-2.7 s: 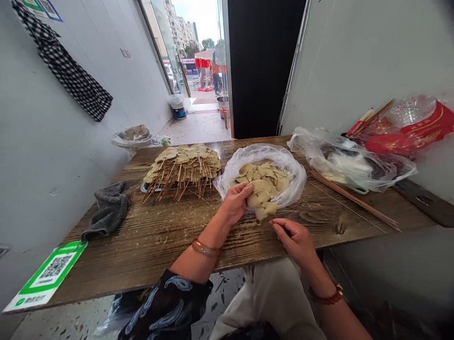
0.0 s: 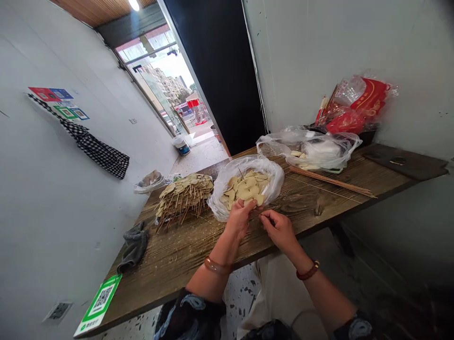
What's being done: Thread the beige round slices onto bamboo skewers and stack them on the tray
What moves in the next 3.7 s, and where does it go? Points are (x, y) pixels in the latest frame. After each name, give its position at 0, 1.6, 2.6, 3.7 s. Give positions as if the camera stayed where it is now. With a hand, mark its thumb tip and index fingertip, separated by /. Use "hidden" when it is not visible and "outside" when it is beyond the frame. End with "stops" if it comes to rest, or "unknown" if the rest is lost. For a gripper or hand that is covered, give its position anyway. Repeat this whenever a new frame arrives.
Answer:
bamboo skewer with beige slices: (254, 198) (272, 191) (261, 196) (250, 217)
beige round slice: hidden hidden (234, 189) (220, 192)
left hand: (259, 200)/(258, 198) (237, 187)/(239, 189) (233, 189)/(230, 191) (221, 194)/(222, 194)
right hand: (263, 217)/(260, 222) (274, 210)/(271, 209) (268, 213)/(266, 213) (261, 230)/(262, 231)

